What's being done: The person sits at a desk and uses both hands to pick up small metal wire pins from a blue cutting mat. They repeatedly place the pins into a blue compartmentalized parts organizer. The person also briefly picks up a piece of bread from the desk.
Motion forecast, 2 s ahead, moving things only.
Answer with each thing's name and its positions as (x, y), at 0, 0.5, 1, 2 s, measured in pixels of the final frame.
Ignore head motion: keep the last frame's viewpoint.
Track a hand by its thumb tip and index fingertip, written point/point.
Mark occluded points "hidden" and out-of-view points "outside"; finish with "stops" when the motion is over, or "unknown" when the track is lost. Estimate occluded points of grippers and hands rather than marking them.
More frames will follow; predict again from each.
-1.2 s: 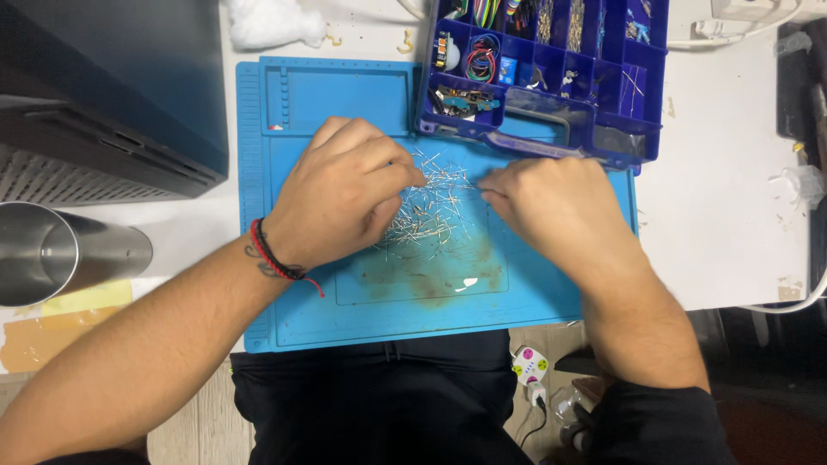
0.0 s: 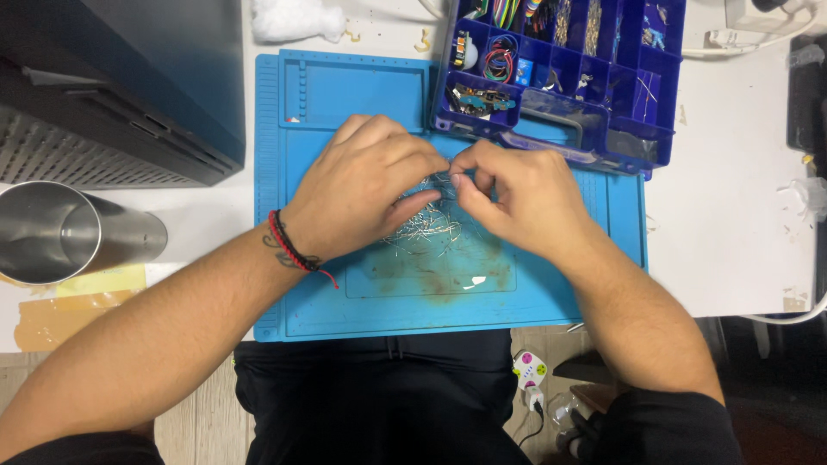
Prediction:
left hand: (439, 198)/(438, 170) (438, 175)/(433, 166) stops
right hand: (459, 181)/(458, 178) (442, 193)/(453, 187) (447, 184)/(461, 187) (451, 185)/(457, 188)

